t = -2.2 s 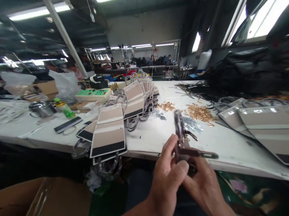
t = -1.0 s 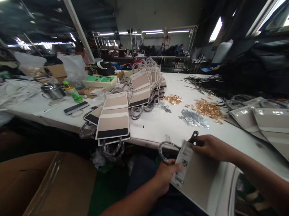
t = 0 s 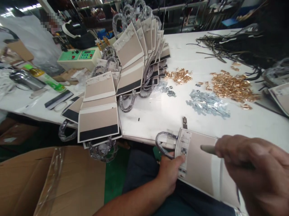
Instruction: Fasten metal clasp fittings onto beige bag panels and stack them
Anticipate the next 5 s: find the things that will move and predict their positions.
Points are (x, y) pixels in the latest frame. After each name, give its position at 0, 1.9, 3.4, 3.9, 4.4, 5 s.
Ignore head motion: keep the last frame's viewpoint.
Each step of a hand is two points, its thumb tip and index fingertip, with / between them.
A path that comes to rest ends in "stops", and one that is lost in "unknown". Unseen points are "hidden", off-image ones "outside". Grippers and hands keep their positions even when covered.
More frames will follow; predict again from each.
beige bag panel with ring handle: (212, 168) (234, 182) hidden hidden (223, 174) (234, 176)
metal rod hand tool: (214, 150) (185, 161) hidden hidden (195, 142) (207, 131)
right hand: (247, 146)/(249, 165) (192, 146)/(199, 166) unknown

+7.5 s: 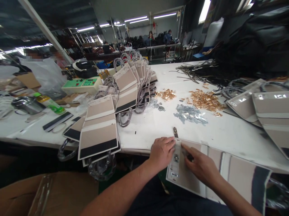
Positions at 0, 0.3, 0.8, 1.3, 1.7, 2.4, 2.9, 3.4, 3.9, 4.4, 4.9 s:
beige bag panel with ring handle: (217, 174) (216, 171) (216, 171) (213, 179) (213, 179) (214, 178) (215, 178) (216, 177) (215, 177) (214, 174) (217, 178)
metal rod hand tool: (190, 157) (191, 159) (194, 155) (199, 158) (198, 158) (200, 160) (201, 161) (201, 160) (196, 141) (189, 141) (191, 142)
left hand: (174, 149)/(177, 143) (174, 149)/(178, 144) (175, 150)/(177, 143) (175, 150)/(177, 142) (175, 150)/(177, 142) (176, 144)/(177, 144) (177, 144)/(177, 143) stops
right hand: (188, 157)/(181, 144) (188, 158)/(181, 145) (187, 155)/(183, 147) (178, 143)/(178, 145) (179, 143)/(179, 145) (181, 142)/(180, 144) (182, 143)/(182, 144) (183, 143)/(182, 145) (201, 122)/(203, 134) (196, 124)/(200, 136) (182, 134)/(185, 145)

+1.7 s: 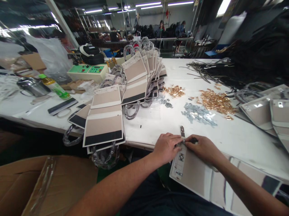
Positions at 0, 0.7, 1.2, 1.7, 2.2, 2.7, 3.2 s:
metal rod hand tool: (205, 159) (208, 162) (208, 163) (208, 162) (209, 142) (201, 141) (205, 143)
left hand: (181, 148)/(185, 140) (183, 142)/(184, 142) (183, 143)/(184, 142) stops
right hand: (186, 142)/(185, 144) (189, 141)/(187, 143) (189, 143)/(188, 144) (190, 142)/(189, 144) (219, 123)/(218, 136) (212, 125)/(214, 137) (196, 133)/(197, 145)

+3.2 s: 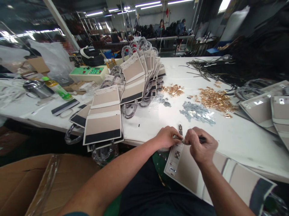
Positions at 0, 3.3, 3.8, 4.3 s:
beige bag panel with ring handle: (219, 179) hidden (209, 178) (209, 178)
metal rod hand tool: (199, 140) (178, 127) (187, 129) hidden
right hand: (190, 130)/(191, 143) (169, 125)/(176, 134) (183, 119)/(191, 131) unknown

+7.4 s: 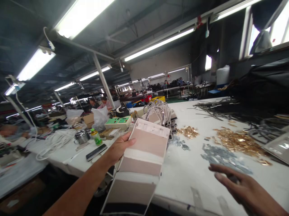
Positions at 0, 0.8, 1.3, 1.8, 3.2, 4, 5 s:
beige bag panel with ring handle: (140, 165) outside outside outside outside outside outside
small silver backing plate: hidden hidden hidden hidden hidden (217, 164) (216, 198)
left hand: (137, 141)/(140, 133) outside/(220, 195) (217, 210)/(220, 201) outside/(219, 199) outside/(219, 197) outside/(217, 197) outside/(214, 195)

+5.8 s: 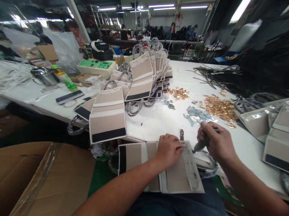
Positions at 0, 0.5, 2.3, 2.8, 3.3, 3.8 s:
beige bag panel with ring handle: (159, 167) (160, 167) (163, 174) (163, 174) (165, 170) (162, 172)
metal rod hand tool: (204, 141) (200, 143) (190, 139) (194, 140) (204, 140) (199, 140)
left hand: (184, 149)/(184, 148) (184, 149)/(183, 149) (184, 146)/(176, 145) (182, 144)/(176, 146) (182, 144)/(178, 145) (194, 188)/(190, 159)
right hand: (201, 124)/(206, 134) (209, 127)/(213, 136) (178, 134)/(185, 146) (189, 130)/(195, 143) (201, 129)/(206, 142) (189, 132)/(193, 144)

